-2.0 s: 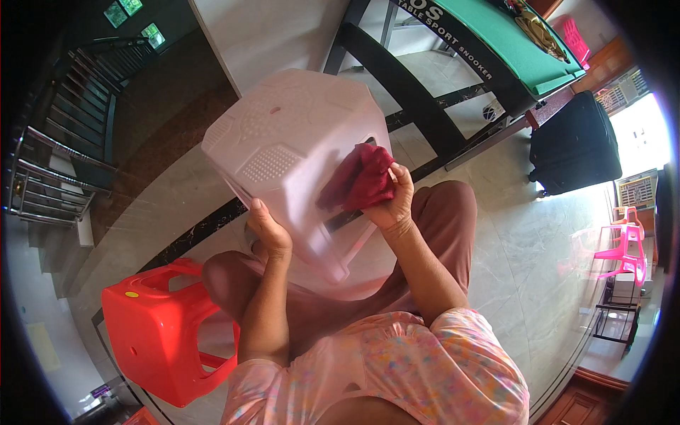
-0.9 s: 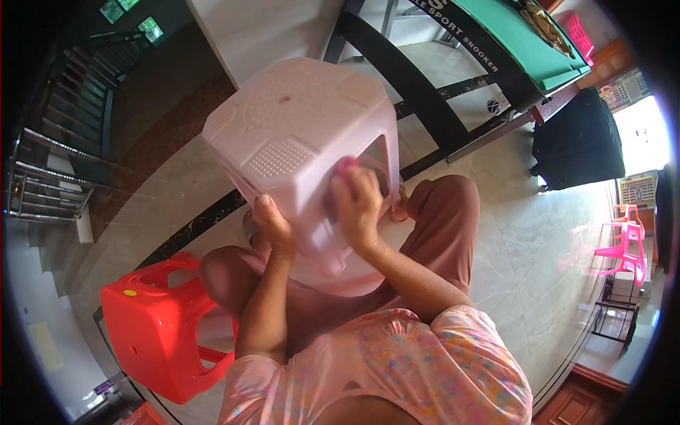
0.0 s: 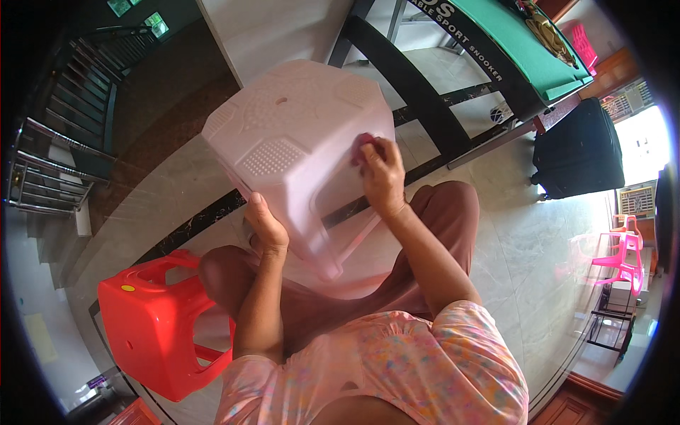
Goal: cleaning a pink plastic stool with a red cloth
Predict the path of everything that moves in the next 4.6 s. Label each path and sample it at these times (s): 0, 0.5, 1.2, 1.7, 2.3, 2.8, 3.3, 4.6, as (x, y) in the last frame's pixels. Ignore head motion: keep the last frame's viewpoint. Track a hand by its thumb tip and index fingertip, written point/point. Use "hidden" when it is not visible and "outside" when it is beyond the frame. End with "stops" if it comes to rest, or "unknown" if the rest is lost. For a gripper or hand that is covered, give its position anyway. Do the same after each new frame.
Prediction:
red cloth: (362, 146) (348, 160) (357, 144) (361, 141) (361, 140) (360, 139) (351, 152) (364, 128)
left hand: (247, 196)/(272, 185) (246, 197)/(270, 185) (245, 193)/(258, 174) (245, 195)/(259, 176) (243, 194)/(257, 175) (242, 196)/(256, 176) (237, 195)/(261, 176) (218, 204)/(230, 180)
right hand: (358, 165)/(357, 152) (342, 180)/(342, 163) (357, 158)/(357, 146) (365, 151)/(364, 142) (355, 156)/(356, 148) (357, 156)/(354, 146) (343, 169)/(344, 156) (333, 145)/(345, 122)

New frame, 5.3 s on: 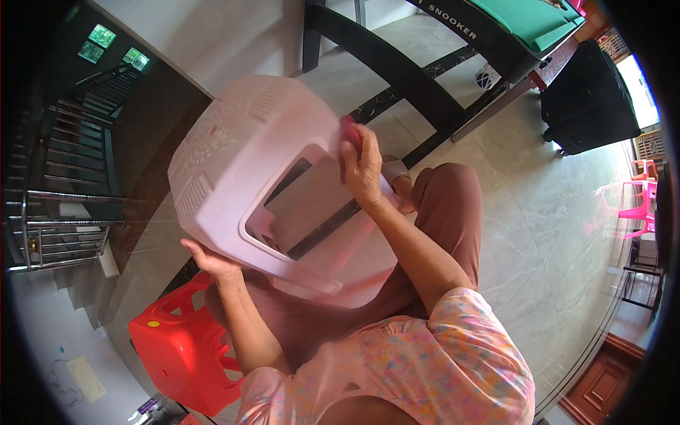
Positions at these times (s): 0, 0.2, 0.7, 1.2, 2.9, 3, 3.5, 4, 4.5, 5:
pink plastic stool: (282, 186) (291, 185) (285, 197) (287, 189) (284, 194) (281, 197) (275, 202) (267, 199) (265, 198) (253, 196)
red cloth: (350, 136) (354, 128) (307, 138) (300, 127) (256, 168) (268, 180) (288, 178) (337, 173) (316, 170) (351, 164)
left hand: (179, 242)/(194, 212) (180, 245)/(198, 213) (178, 241)/(186, 229) (222, 169)/(200, 127) (187, 216)/(150, 191) (186, 223)/(151, 201) (183, 227)/(147, 207) (180, 218)/(145, 196) (174, 215)/(138, 193) (167, 219)/(132, 199)
right hand: (346, 147)/(352, 130) (344, 143)/(355, 121) (285, 164)/(295, 133) (277, 149)/(288, 120) (238, 206)/(226, 177) (262, 213)/(249, 188) (267, 209)/(269, 174) (329, 199)/(333, 173) (291, 193)/(296, 165) (341, 171)/(349, 151)

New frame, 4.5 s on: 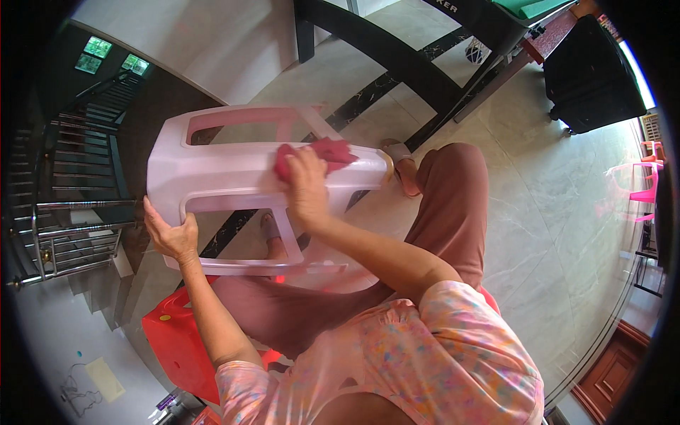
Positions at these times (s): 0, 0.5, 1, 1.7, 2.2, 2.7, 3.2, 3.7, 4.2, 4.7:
pink plastic stool: (266, 189) (255, 188) (258, 190) (261, 191) (266, 192) (265, 191) (267, 186) (283, 171) (283, 187) (286, 186)
red cloth: (313, 158) (349, 150) (363, 149) (280, 165) (294, 165) (333, 156) (328, 177) (269, 207) (270, 203) (265, 246)
left hand: (179, 213)/(143, 195) (172, 217)/(138, 201) (174, 214)/(139, 198) (179, 216)/(143, 199) (189, 217)/(154, 200) (236, 228)/(210, 210) (175, 179)/(189, 158) (197, 224)/(208, 195) (223, 255)/(230, 226) (238, 267)/(247, 238)
right hand: (291, 183)/(292, 155) (340, 157)/(347, 137) (349, 153)/(363, 138) (255, 199)/(251, 167) (289, 191)/(287, 163) (331, 172)/(339, 153) (314, 202)/(324, 173) (281, 227)/(271, 200) (272, 215)/(278, 194) (280, 247)/(275, 236)

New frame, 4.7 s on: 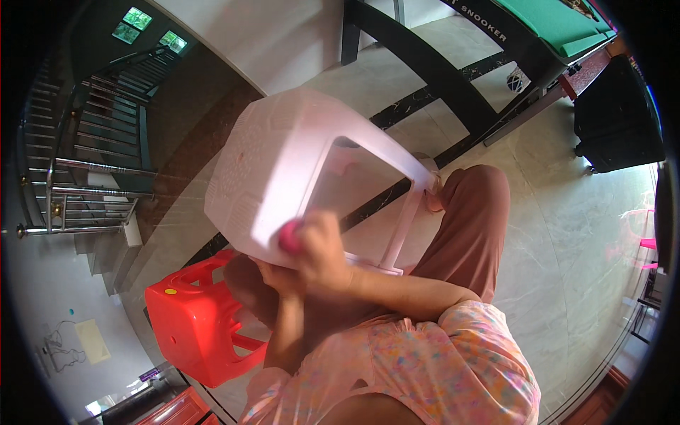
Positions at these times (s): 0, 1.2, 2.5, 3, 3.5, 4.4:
red cloth: (291, 236) (338, 143) (278, 237) (317, 153) (311, 134) (322, 142)
left hand: (256, 253)/(269, 226) (264, 256)/(266, 231) (264, 234)/(261, 223) (252, 244)/(257, 224) (253, 247)/(256, 226) (262, 239)/(253, 227)
right hand: (305, 239)/(304, 227) (334, 149)/(348, 140) (286, 247)/(278, 233) (315, 168)/(310, 154) (312, 153)/(302, 141) (319, 158)/(316, 144)

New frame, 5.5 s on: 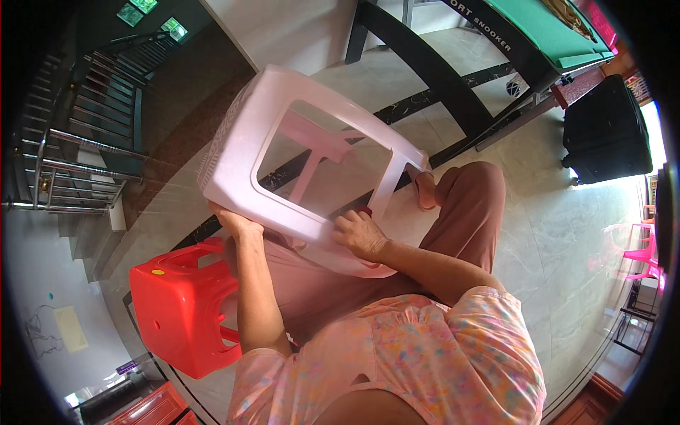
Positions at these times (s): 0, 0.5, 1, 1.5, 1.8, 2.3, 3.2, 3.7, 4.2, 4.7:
pink plastic stool: (310, 168) (311, 180) (310, 183) (315, 185) (312, 181) (313, 174) stops
red cloth: (361, 218) (320, 157) (363, 153) (313, 118) (348, 133) (369, 197) (362, 217) (389, 173) (366, 208) (388, 172)
left hand: (210, 188)/(222, 169) (211, 206)/(227, 185) (203, 202)/(215, 184) (208, 206)/(220, 187) (204, 200)/(218, 181) (204, 186)/(214, 173) (205, 180)/(214, 169) (204, 181)/(213, 168) (204, 181)/(212, 171) (210, 177)/(212, 170)
right hand: (345, 242)/(339, 237) (318, 166)/(320, 149) (358, 156)/(365, 149) (299, 123)/(306, 111) (342, 138)/(347, 134) (375, 187)/(381, 188) (360, 213)/(368, 209) (392, 156)/(406, 159) (363, 207)/(370, 202) (390, 159)/(402, 162)

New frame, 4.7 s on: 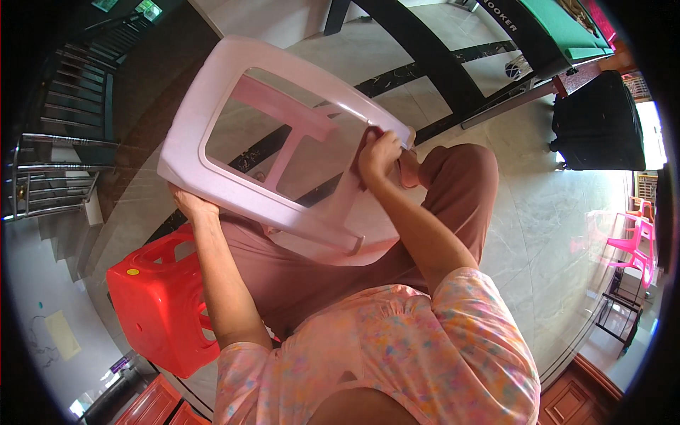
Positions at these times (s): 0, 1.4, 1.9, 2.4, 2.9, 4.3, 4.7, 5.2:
red cloth: (368, 149) (358, 165) (370, 133) (341, 201) (375, 139) (337, 207) stops
right hand: (370, 134)/(383, 138) (351, 165)/(362, 162) (366, 128)/(379, 127) (334, 204)/(344, 194) (376, 129)/(388, 132) (337, 214)/(340, 200) (346, 211)/(343, 202) (347, 212)/(339, 203)

